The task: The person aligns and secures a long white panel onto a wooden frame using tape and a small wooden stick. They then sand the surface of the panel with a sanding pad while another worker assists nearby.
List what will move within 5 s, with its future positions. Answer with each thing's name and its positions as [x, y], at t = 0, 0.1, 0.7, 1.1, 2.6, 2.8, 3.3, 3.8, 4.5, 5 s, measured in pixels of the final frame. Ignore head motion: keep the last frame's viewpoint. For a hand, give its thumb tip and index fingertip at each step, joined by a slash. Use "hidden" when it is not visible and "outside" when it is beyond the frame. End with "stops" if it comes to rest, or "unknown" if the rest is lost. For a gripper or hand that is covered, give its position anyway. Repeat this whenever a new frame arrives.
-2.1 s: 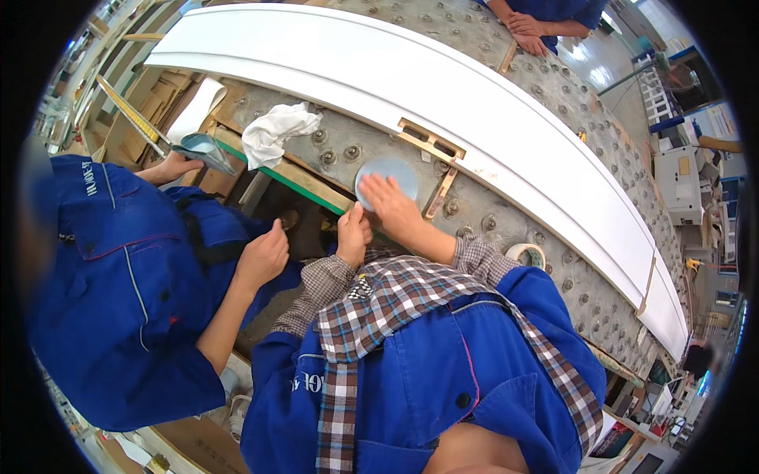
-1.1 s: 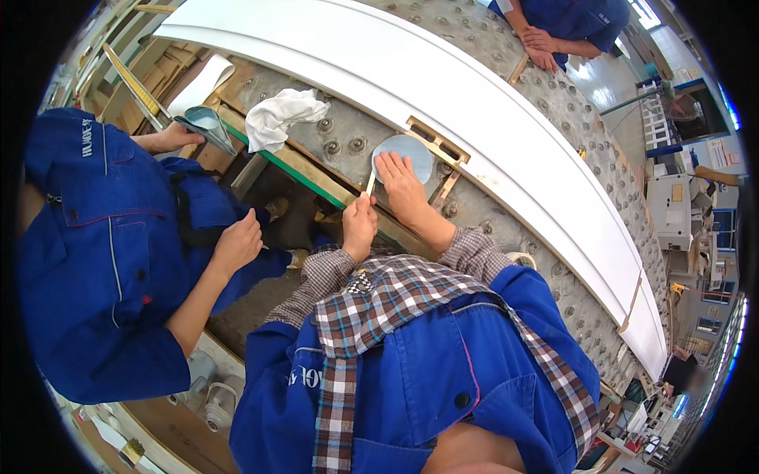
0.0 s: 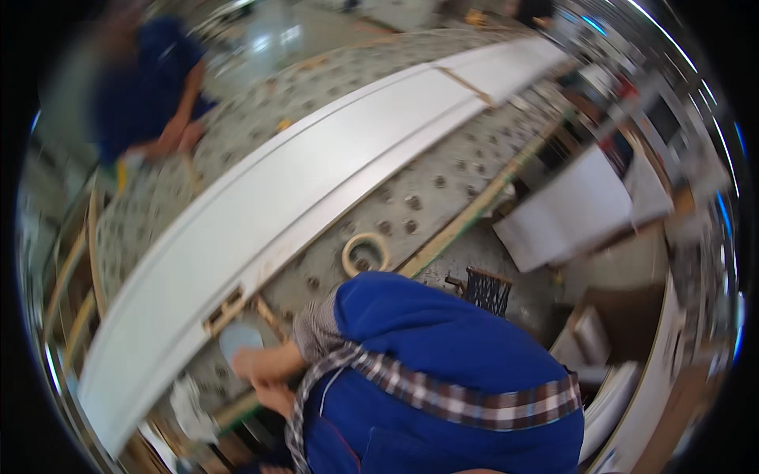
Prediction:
round light-blue sanding disc: [241, 345] [241, 334] [243, 326] [252, 337] [238, 330] [246, 336] [253, 343] [248, 336] [238, 330] [232, 343]
left hand: [253, 374]/[258, 367] [260, 373]/[268, 368] [262, 367]/[276, 363] [261, 368]/[276, 362] [263, 367]/[281, 363] [260, 368]/[278, 364] [262, 368]/[279, 364] [262, 369]/[279, 363] [272, 389]/[282, 384] [271, 382]/[263, 379]
right hand: [255, 376]/[247, 372] [259, 371]/[245, 365] [263, 352]/[238, 350] [269, 357]/[244, 358] [262, 352]/[237, 353] [263, 353]/[238, 354] [270, 359]/[245, 361] [270, 357]/[244, 359] [257, 340]/[229, 350] [250, 341]/[252, 347]

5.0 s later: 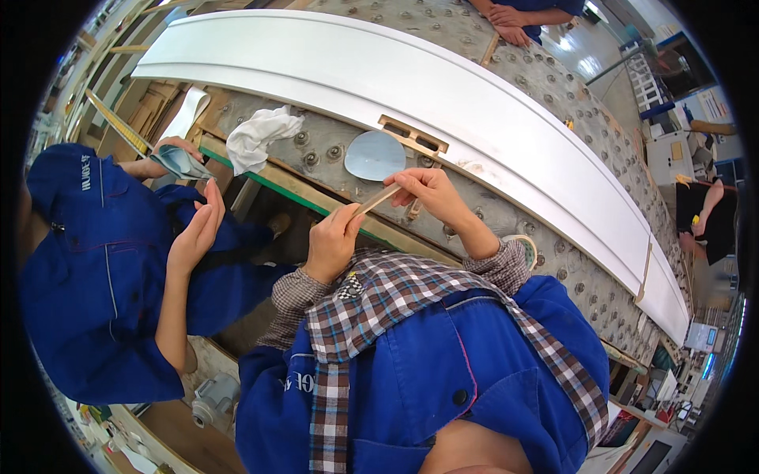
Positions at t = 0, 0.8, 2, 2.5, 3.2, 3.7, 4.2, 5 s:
round light-blue sanding disc: [375, 155] [375, 155] [375, 155] [368, 181] [364, 173] stops
small pale wooden stick: [377, 199] [406, 194] [401, 195] [408, 156] [402, 153] stops
left hand: [362, 216]/[358, 205] [383, 208]/[392, 220] [355, 161]/[345, 138] [368, 201]/[373, 188] [391, 146]/[398, 158] [403, 139]/[408, 154] [400, 144]/[403, 160] [401, 145]/[402, 163]
right hand: [400, 177]/[386, 180] [399, 203]/[408, 175] [418, 192]/[403, 195] [432, 172]/[415, 157] [421, 162]/[422, 146] stops

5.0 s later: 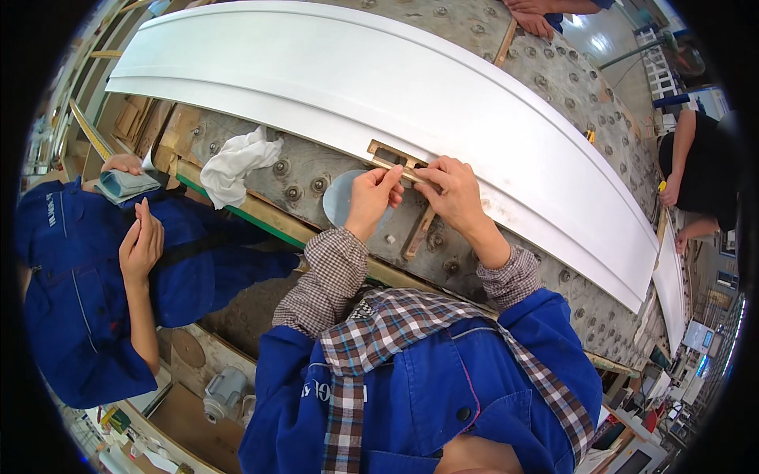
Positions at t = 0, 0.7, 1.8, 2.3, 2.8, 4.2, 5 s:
left hand: [398, 166]/[399, 187] [393, 167]/[398, 182] [394, 166]/[396, 182] [388, 166]/[390, 183] [415, 170]/[406, 190] [424, 177]/[422, 194] [427, 181]/[428, 195]
right hand: [420, 186]/[420, 174] [435, 198]/[436, 176] [429, 192]/[436, 185] [424, 192]/[435, 186] [426, 195]/[435, 186] [442, 200]/[445, 181] [436, 192]/[439, 186]

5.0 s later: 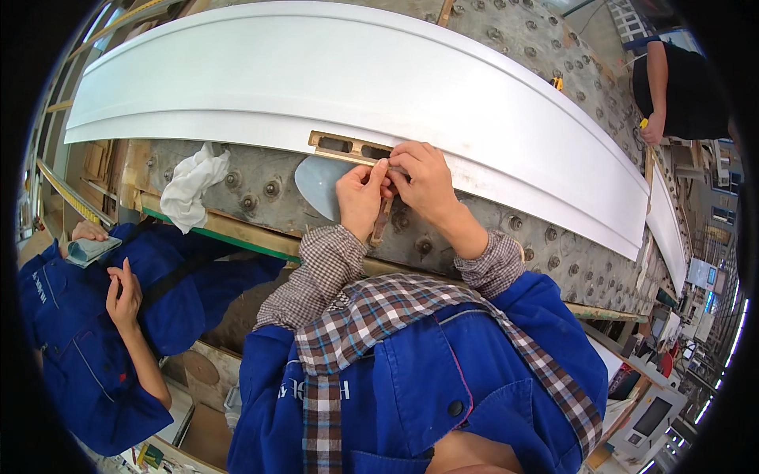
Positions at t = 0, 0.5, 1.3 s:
left hand: [383, 161]/[387, 175] [384, 157]/[388, 172] [319, 143]/[327, 157]
right hand: [394, 170]/[396, 164] [393, 166]/[394, 162] [439, 131]/[441, 117]

